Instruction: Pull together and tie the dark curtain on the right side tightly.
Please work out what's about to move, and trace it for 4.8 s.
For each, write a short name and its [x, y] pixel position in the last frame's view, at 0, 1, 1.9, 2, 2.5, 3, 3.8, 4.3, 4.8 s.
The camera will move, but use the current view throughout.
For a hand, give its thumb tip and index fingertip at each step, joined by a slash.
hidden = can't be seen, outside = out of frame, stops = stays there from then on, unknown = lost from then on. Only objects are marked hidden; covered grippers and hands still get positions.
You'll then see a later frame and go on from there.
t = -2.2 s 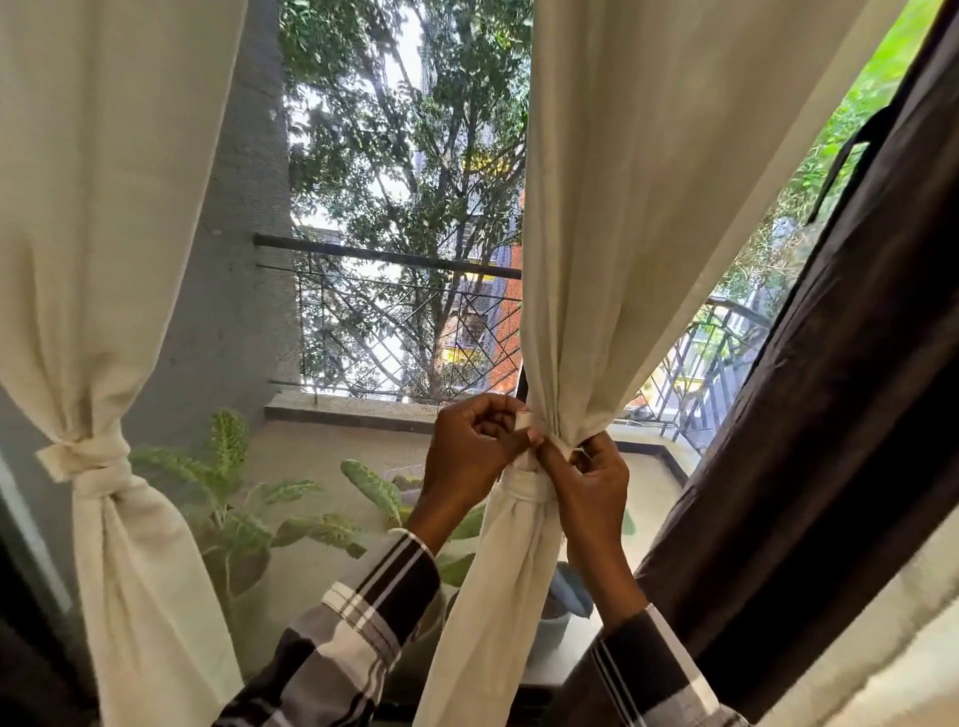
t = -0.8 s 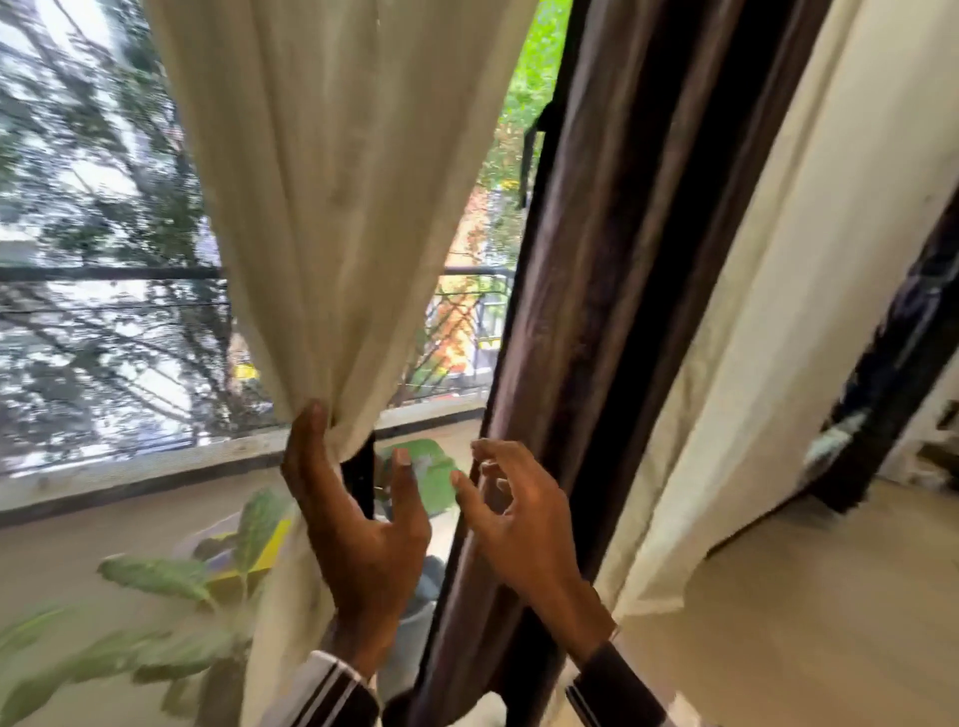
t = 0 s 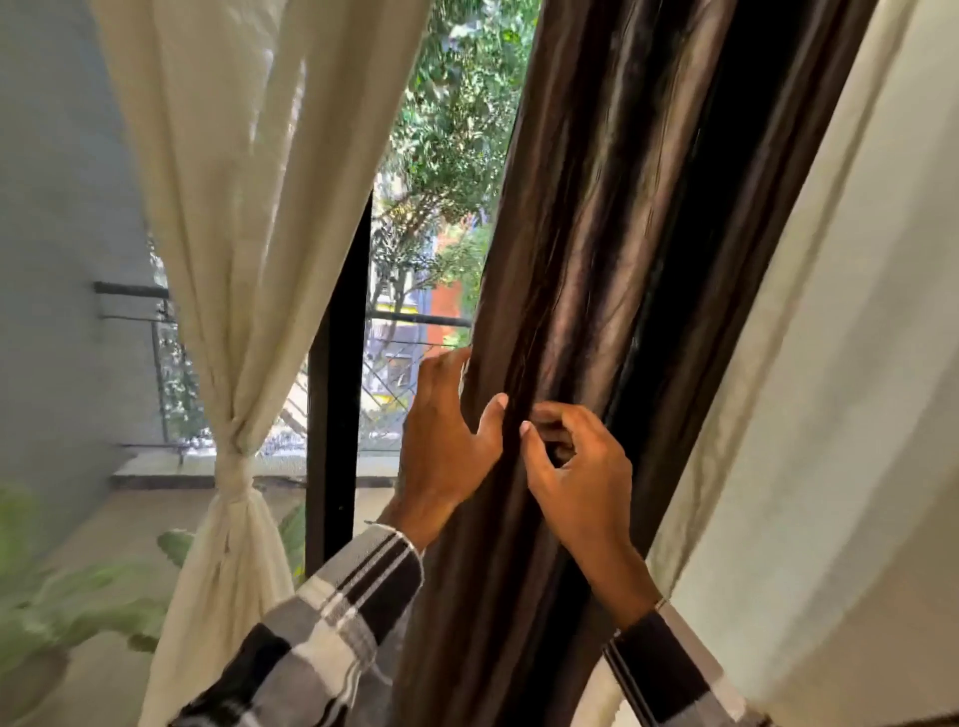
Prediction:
dark brown curtain: [614, 315] [667, 158] [688, 228] [694, 229] [648, 222] [675, 223] [669, 194] [681, 182] [666, 171]
left hand: [500, 396]/[473, 353] [550, 253]/[543, 195] [566, 312]/[579, 290] [565, 313]/[577, 289] [562, 322]/[571, 265] [614, 293]/[601, 304] [607, 347]/[623, 322] [634, 360]/[651, 294] [619, 217]/[618, 221]
right hand: [525, 425]/[535, 409] [591, 256]/[608, 245] [715, 278]/[752, 261] [701, 257]/[761, 231] [627, 309]/[631, 314] [589, 381]/[578, 379] [636, 282]/[639, 262] [635, 292]/[646, 250] [623, 283]/[614, 265]

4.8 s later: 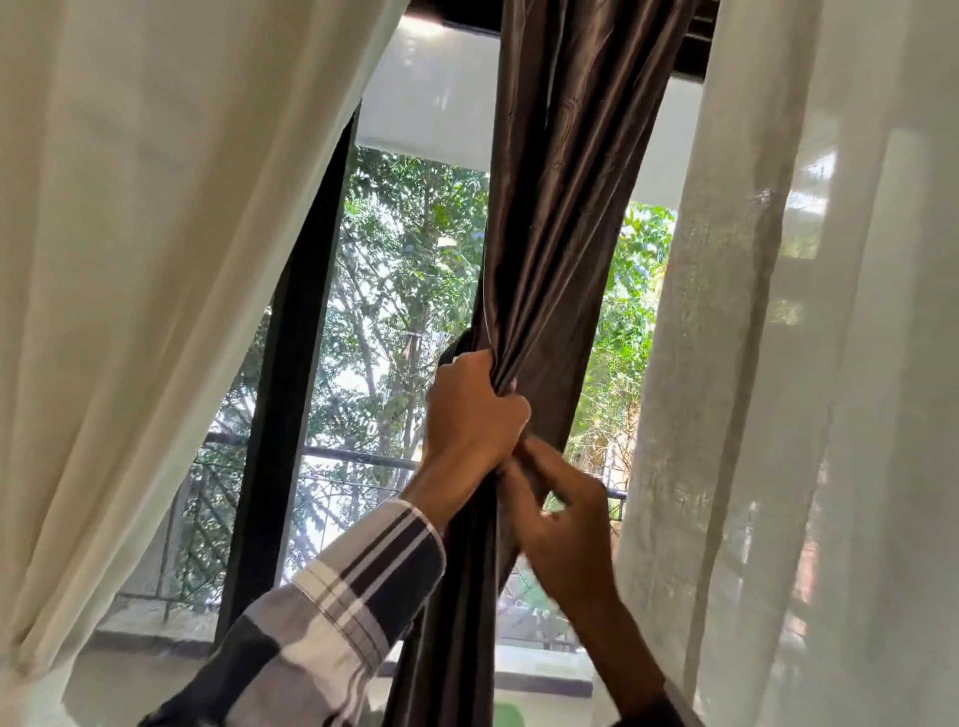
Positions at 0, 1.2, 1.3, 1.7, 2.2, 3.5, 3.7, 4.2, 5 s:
dark brown curtain: [532, 337] [548, 331] [548, 331] [546, 331] [530, 324] [521, 318] [525, 327] [532, 336] [572, 328]
left hand: [510, 384]/[508, 388] [556, 383]/[535, 343] [556, 381]/[536, 337] [535, 376]/[517, 347] [513, 344]/[480, 336] [504, 324]/[511, 337] [492, 332]/[511, 347] [480, 316]/[501, 326] [545, 334]/[535, 336]
right hand: [504, 461]/[497, 439] [549, 371]/[536, 352] [553, 376]/[544, 349] [547, 354]/[544, 347] [596, 355]/[585, 350] [497, 373]/[501, 319] [469, 433]/[491, 335] [602, 344]/[599, 343] [536, 379]/[515, 375]

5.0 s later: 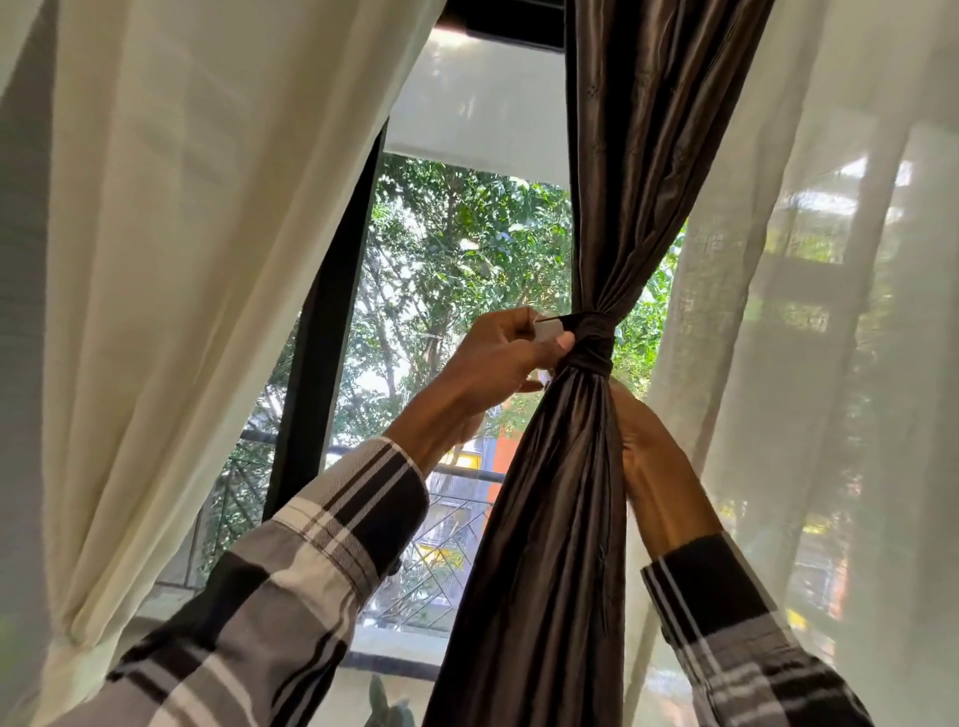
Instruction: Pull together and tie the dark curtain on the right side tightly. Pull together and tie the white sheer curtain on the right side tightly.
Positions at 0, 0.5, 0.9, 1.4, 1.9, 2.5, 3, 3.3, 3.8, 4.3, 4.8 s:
dark brown curtain: [593, 337] [616, 326] [596, 324] [592, 332] [579, 340] [732, 546] stops
white sheer curtain: [817, 375] [817, 375] [817, 375] [817, 375] [817, 375] [817, 375] outside outside outside outside outside
left hand: [566, 343]/[557, 345] [577, 345]/[579, 335] [560, 344]/[546, 338] [559, 343]/[552, 310] [537, 359]/[552, 350] [643, 382]/[657, 368] [680, 401]/[693, 362] [664, 464]/[731, 394] [717, 579]/[762, 501] [813, 532]/[783, 561] [737, 527]/[721, 528]
right hand: [557, 387]/[536, 383] [582, 329]/[585, 324] [576, 328]/[559, 324] [570, 326]/[559, 332] [561, 332]/[551, 343] [745, 447]/[737, 442] [824, 438]/[862, 417] [750, 388]/[787, 368] [754, 526]/[763, 544] [759, 594]/[763, 588] [827, 492]/[853, 473]

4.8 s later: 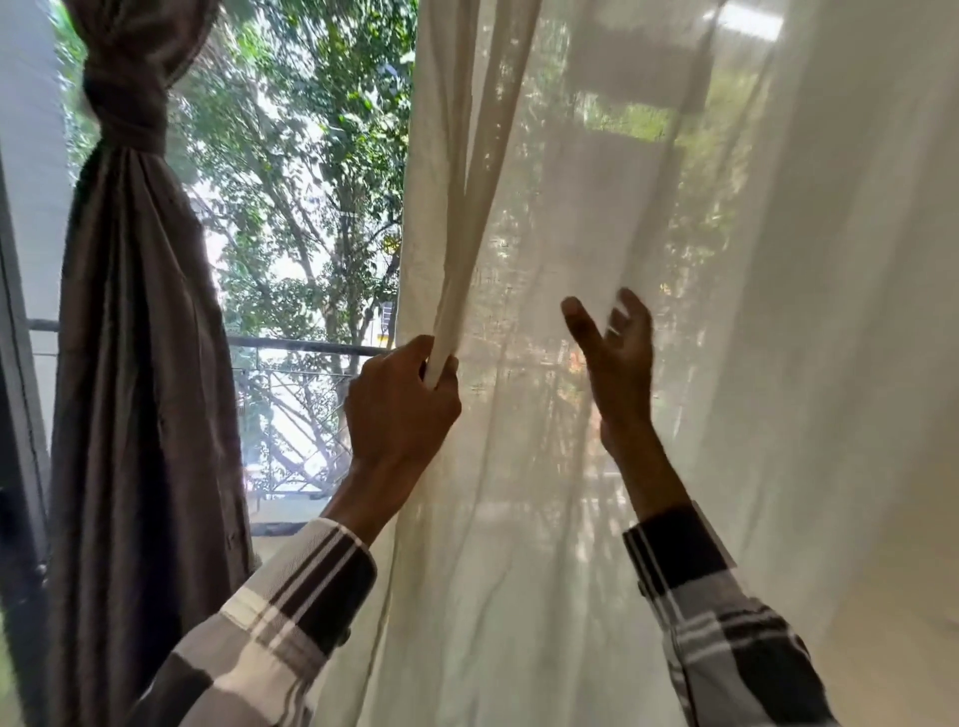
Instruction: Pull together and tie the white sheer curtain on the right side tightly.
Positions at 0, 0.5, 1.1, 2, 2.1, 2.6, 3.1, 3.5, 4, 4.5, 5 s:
white sheer curtain: [629, 345] [606, 329] [644, 359] [673, 364] [661, 366] [664, 360] [667, 356] [663, 342] [639, 356] [687, 374] [706, 389]
left hand: [457, 352]/[450, 356] [440, 366]/[442, 355] [538, 393]/[528, 398] [507, 415]/[509, 428] [503, 416]/[507, 425] [537, 441]/[541, 394] [526, 447]/[538, 428] [508, 448]/[522, 443] [510, 457]/[523, 424] [585, 494]/[596, 488] [586, 498]/[590, 506]
right hand: [567, 306]/[617, 289] [514, 361]/[527, 348] [515, 463]/[517, 466] [560, 396]/[569, 378] [566, 401]/[570, 393] [548, 442]/[547, 432] [607, 425]/[614, 412] [633, 365]/[637, 354] [582, 438]/[589, 424] [571, 521]/[575, 506] [701, 417]/[745, 404]

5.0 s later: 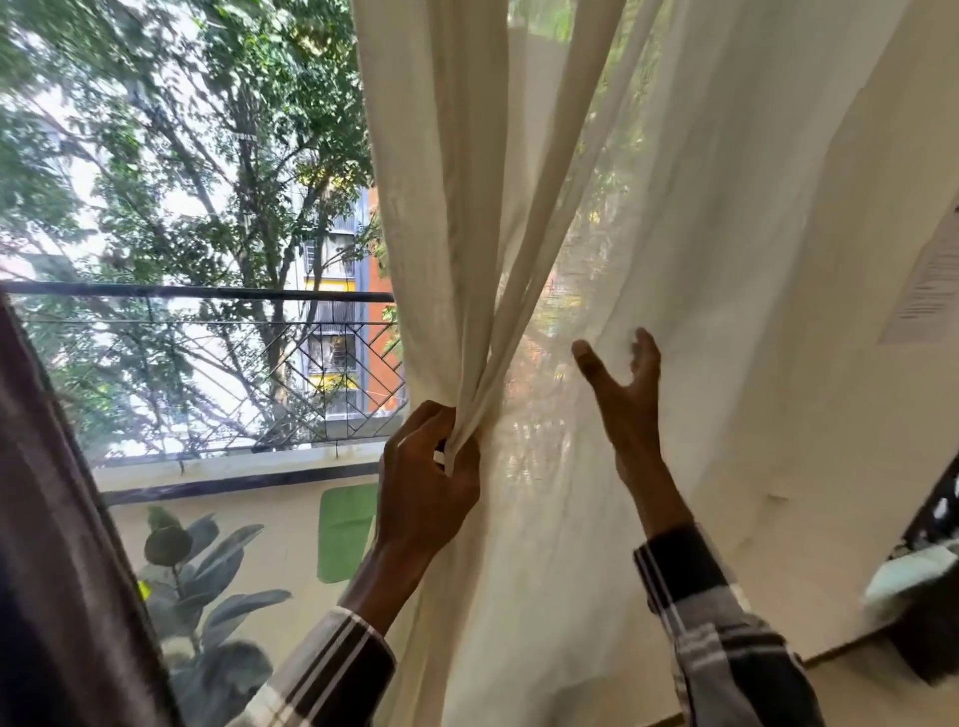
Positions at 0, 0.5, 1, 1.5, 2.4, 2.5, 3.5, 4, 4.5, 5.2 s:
white sheer curtain: [569, 315] [562, 343] [612, 375] [613, 385] [590, 370] [596, 369] [574, 366] [577, 380] [560, 385] [581, 377]
left hand: [468, 434]/[472, 442] [477, 442]/[476, 469] [516, 520]/[525, 504] [521, 504]/[520, 527] [521, 524]/[526, 513] [526, 519]/[536, 508] [528, 531]/[519, 513] [553, 541]/[551, 540] [552, 533]/[538, 533] [565, 530]/[540, 522]
right hand: [579, 343]/[627, 328] [545, 414]/[552, 393] [536, 531]/[533, 499] [608, 520]/[631, 472] [562, 522]/[563, 516] [540, 531]/[538, 519] [604, 455]/[625, 419] [563, 541]/[558, 556] [531, 609]/[524, 540] [567, 499]/[563, 489]

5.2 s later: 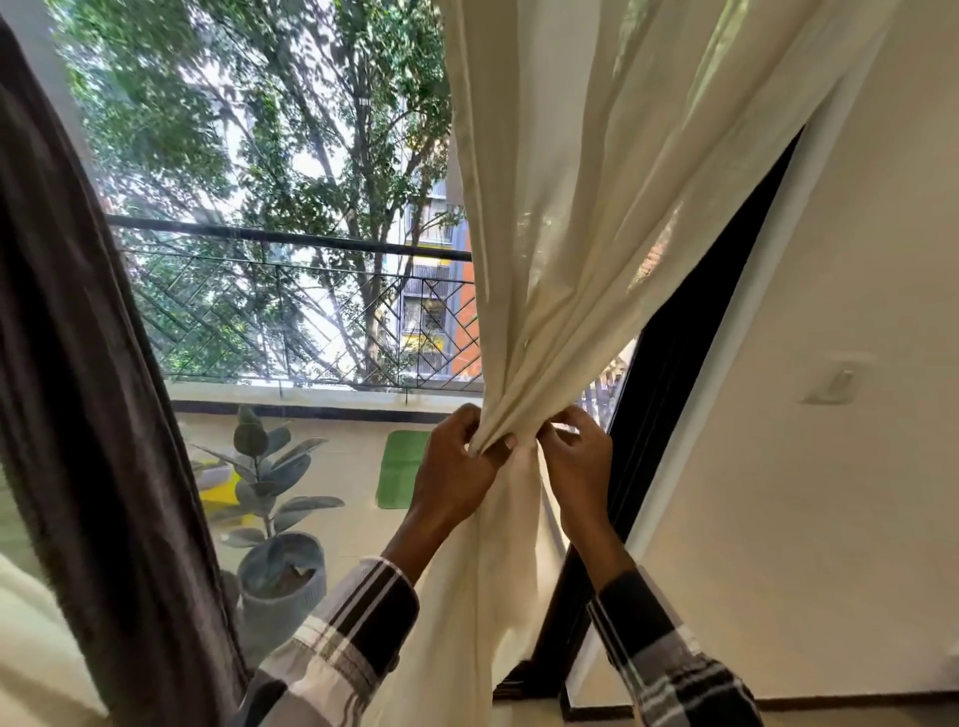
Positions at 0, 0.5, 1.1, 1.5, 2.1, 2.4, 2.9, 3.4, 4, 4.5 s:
left hand: [516, 434]/[499, 427] [507, 429]/[517, 413] [515, 421]/[515, 400] [515, 434]/[494, 409] [500, 406]/[472, 428] [507, 424]/[500, 443] [508, 418]/[496, 412] [519, 398]/[517, 388] [521, 416]/[519, 399] [527, 432]/[528, 414]
right hand: [538, 418]/[537, 409] [525, 423]/[510, 416] [549, 396]/[518, 395] [505, 429]/[501, 415] [506, 407]/[542, 402] [514, 434]/[528, 436] [537, 455]/[524, 413] [576, 438]/[559, 420] [574, 415]/[565, 409] [510, 465]/[488, 468]

